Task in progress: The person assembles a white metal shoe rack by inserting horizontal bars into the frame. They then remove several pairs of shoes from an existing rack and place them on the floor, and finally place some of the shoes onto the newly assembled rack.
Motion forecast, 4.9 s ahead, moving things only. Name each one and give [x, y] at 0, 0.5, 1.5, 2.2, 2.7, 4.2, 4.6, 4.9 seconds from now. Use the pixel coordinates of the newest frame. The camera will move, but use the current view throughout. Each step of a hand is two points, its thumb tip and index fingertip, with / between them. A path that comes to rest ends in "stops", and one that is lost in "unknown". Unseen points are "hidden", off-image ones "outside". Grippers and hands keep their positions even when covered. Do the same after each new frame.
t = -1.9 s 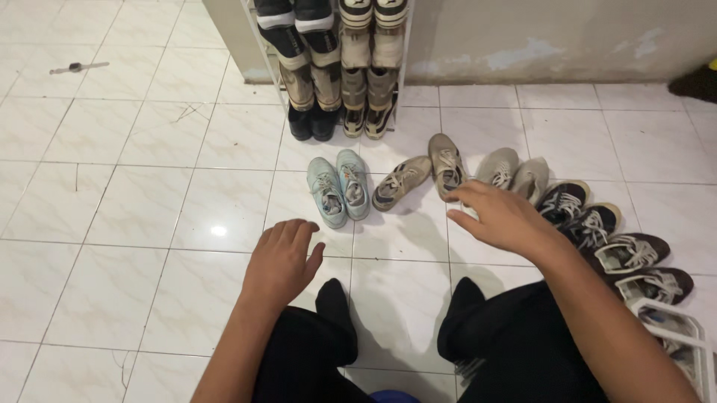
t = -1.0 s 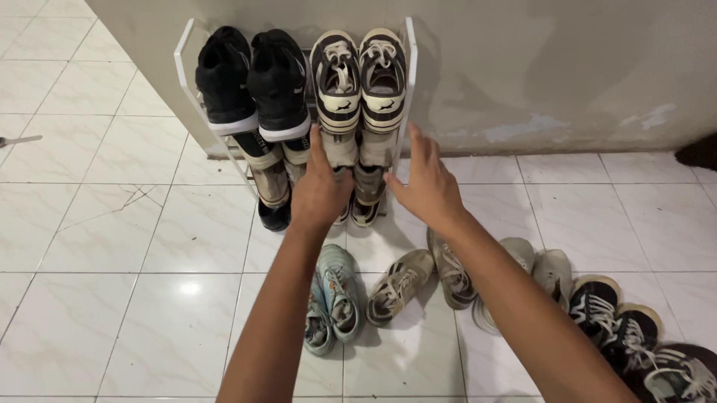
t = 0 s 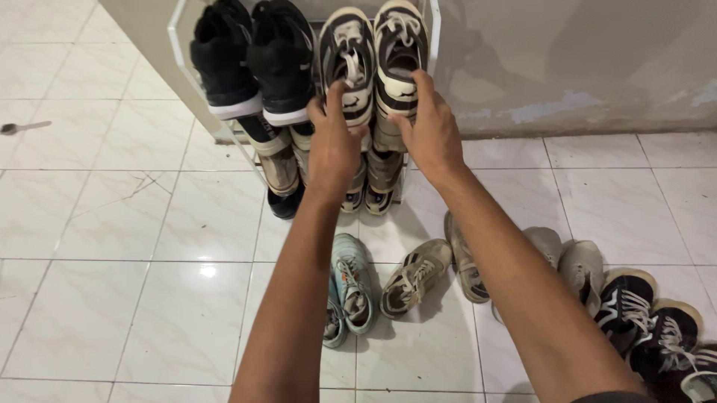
black and cream sneaker: [347, 65] [345, 100] [352, 116] [402, 246] [430, 340] [435, 388] stops
black and cream sneaker: [400, 56] [400, 89] [416, 107] [469, 261] [471, 344] [472, 389] stops
black running shoe: [224, 60] [224, 60] [224, 60] [224, 60] hidden hidden [235, 130] [243, 121]
left hand: [363, 129]/[339, 84] [364, 169]/[337, 127] [353, 192]/[331, 160] [404, 305]/[384, 280] [433, 402]/[418, 374] [286, 206]/[257, 184] [261, 140]/[214, 116] [260, 130]/[232, 112]
right hand: [391, 117]/[414, 73] [402, 159]/[422, 121] [416, 194]/[434, 169] [458, 334]/[482, 315] outside/[477, 385] [324, 216]/[332, 194] [255, 136]/[278, 94] [255, 129]/[274, 92]

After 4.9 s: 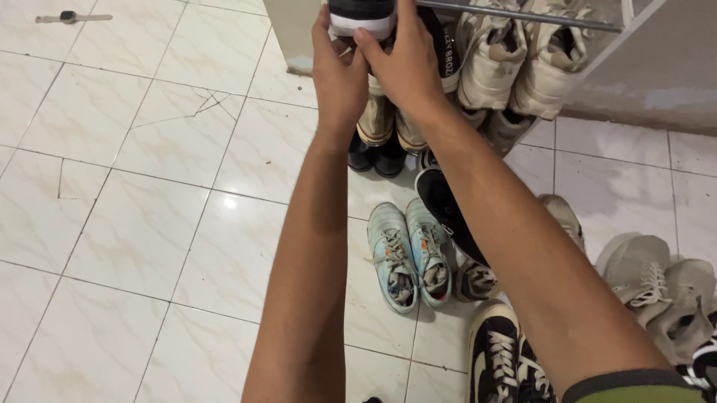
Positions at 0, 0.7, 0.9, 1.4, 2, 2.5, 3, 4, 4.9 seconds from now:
black running shoe: [362, 13] [388, 33] [414, 81] [519, 246] [554, 315] [542, 286] [454, 192] [451, 180] [552, 323]
black running shoe: [446, 210] [446, 210] [446, 210] [446, 210] [446, 210] [446, 210] [504, 229] [500, 243] outside
left hand: [362, 37]/[326, 8] [385, 103]/[358, 84] [383, 155]/[379, 162] [501, 304]/[489, 308] [543, 358]/[518, 343] [550, 314]/[522, 302] [454, 259]/[418, 230] [434, 244]/[406, 214] [540, 381]/[503, 336]
right hand: [358, 34]/outside [395, 95]/[422, 53] [423, 181]/[451, 140] [518, 335]/[541, 301] [545, 380]/[566, 362] [524, 355]/[547, 335] [490, 271]/[494, 240] [506, 216]/[520, 219] outside/[672, 386]

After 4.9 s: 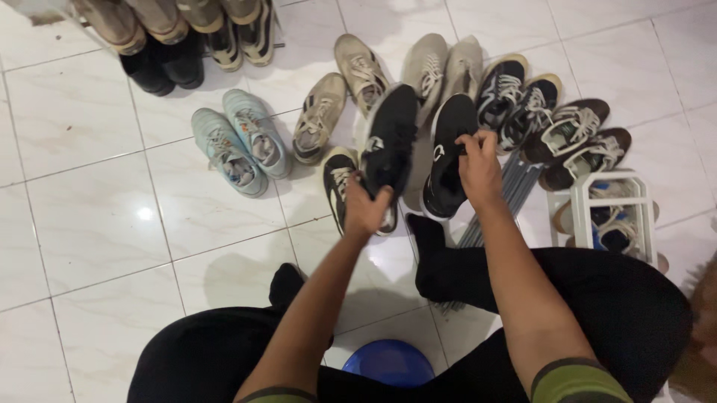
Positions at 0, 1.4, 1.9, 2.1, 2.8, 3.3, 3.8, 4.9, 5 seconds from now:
black running shoe: [388, 143] [356, 176] stops
black running shoe: [450, 154] [472, 163] stops
white metal shoe rack: [179, 28] [179, 28] [179, 28] [179, 28] outside outside outside outside outside
left hand: [387, 189]/[356, 173] [334, 147]/[311, 128] [171, 106]/[139, 97] [140, 97]/[90, 81] [88, 20]/[8, 8] [84, 43]/[40, 22] [123, 91]/[97, 81] [138, 107]/[132, 108] [142, 107]/[120, 98]
right hand: [464, 156]/[460, 139] [409, 133]/[411, 119] [318, 44]/[323, 20] [287, 8]/outside outside outside [328, 55]/[322, 36] [355, 60]/[357, 42] [352, 54]/[353, 35]

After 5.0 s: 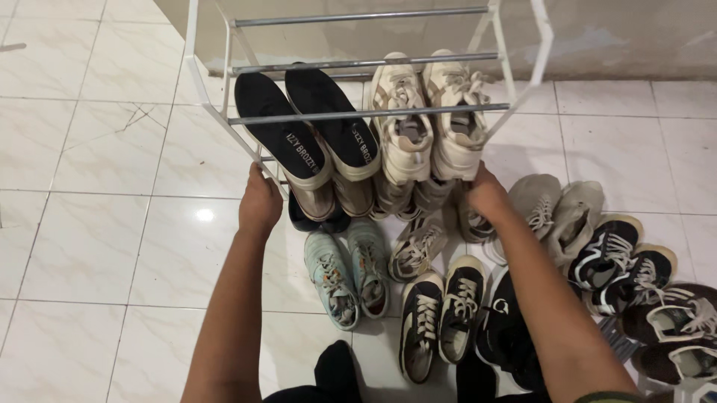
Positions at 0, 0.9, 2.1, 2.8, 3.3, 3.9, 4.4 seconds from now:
white metal shoe rack: [367, 106] [381, 166] stops
white sneaker with tan stripes: [401, 118] [401, 118] [410, 178] [455, 239] [448, 253] [471, 260] [471, 260]
white sneaker with tan stripes: [456, 114] [468, 127] [476, 194] [510, 274] [499, 266] [510, 288] [510, 288]
shoe with black lettered insole: [280, 129] [280, 129] [280, 129] [280, 129] [280, 129] [280, 129] [291, 141]
shoe with black lettered insole: [333, 120] [333, 120] [333, 120] [333, 120] [333, 120] [333, 120] [356, 128]
left hand: [269, 179]/[255, 165] [376, 188]/[354, 146] [395, 209]/[393, 172] [447, 294]/[447, 260] [438, 300]/[438, 269] [351, 219]/[327, 201] [335, 178]/[283, 154]
right hand: [464, 180]/[469, 164] [425, 191]/[434, 160] [455, 262]/[454, 244] [477, 320]/[479, 300] [465, 316]/[469, 295] [393, 232]/[414, 199] [351, 179]/[373, 156]

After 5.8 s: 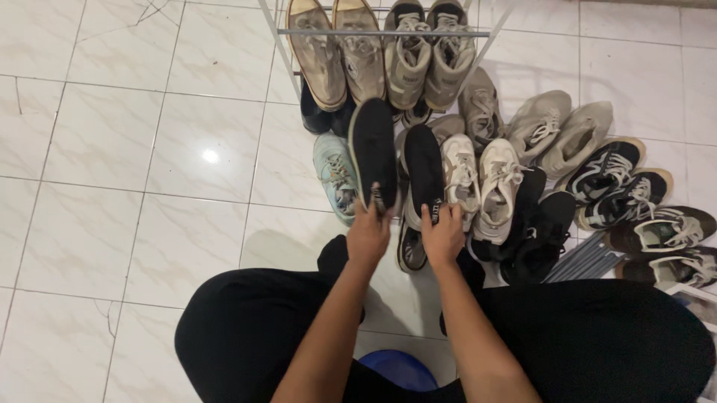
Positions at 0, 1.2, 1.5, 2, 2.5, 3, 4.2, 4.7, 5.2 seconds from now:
shoe with black lettered insole: [374, 157] [368, 181] stops
shoe with black lettered insole: [423, 174] [415, 186] stops
grey high-top sneaker: [407, 54] [407, 54] [407, 54] [391, 53] [411, 81] [437, 139] [558, 183] [568, 211] [568, 211]
grey high-top sneaker: [448, 54] [448, 54] [448, 54] [434, 56] [455, 92] [490, 136] [594, 201] [612, 227] [612, 227]
left hand: [391, 214]/[375, 187] [381, 159]/[362, 136] [394, 120]/[379, 72] [400, 100]/[389, 84] [408, 132]/[402, 111] [439, 175]/[430, 155] [529, 240]/[536, 201] [479, 193]/[478, 170] [342, 120]/[322, 102]
right hand: [425, 208]/[440, 208] [427, 137]/[447, 119] [424, 101]/[442, 68] [419, 107]/[432, 93] [430, 143]/[442, 128] [473, 175]/[486, 160] [548, 239]/[575, 225] [517, 193]/[547, 171] [376, 130]/[387, 106]

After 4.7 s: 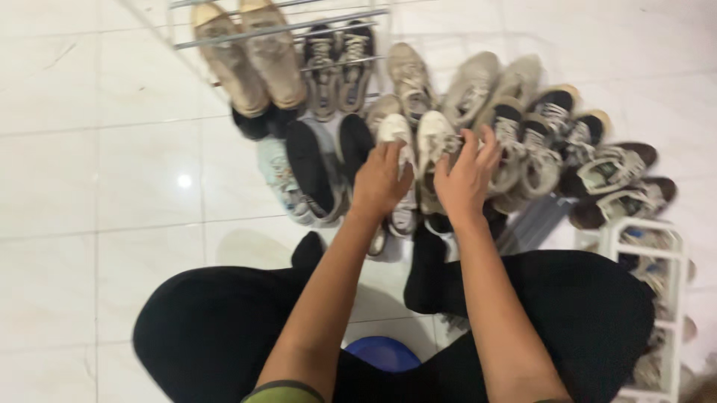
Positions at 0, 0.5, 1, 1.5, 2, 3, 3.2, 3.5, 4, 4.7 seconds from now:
beige canvas sneaker: [230, 60] [230, 60] [212, 61] [217, 87] [217, 174] [215, 214] [208, 212] [189, 216] stops
beige canvas sneaker: [274, 54] [274, 54] [258, 48] [260, 84] [254, 158] [233, 191] [236, 192] [208, 191] stops
left hand: [407, 166]/[401, 144] [263, 121]/[239, 107] [249, 106]/[235, 96] [230, 131]/[224, 130] [227, 203]/[224, 206] [240, 255]/[229, 255] [241, 251]/[223, 254] [239, 218]/[216, 208] [290, 153]/[276, 139] [311, 134]/[303, 123]
right hand: [444, 159]/[464, 132] [299, 124]/[303, 98] [279, 100]/[288, 78] [266, 120]/[274, 104] [271, 184]/[282, 168] [275, 230]/[269, 216] [278, 243]/[277, 223] [269, 220]/[272, 207] [331, 135]/[333, 116] [329, 122]/[324, 113]

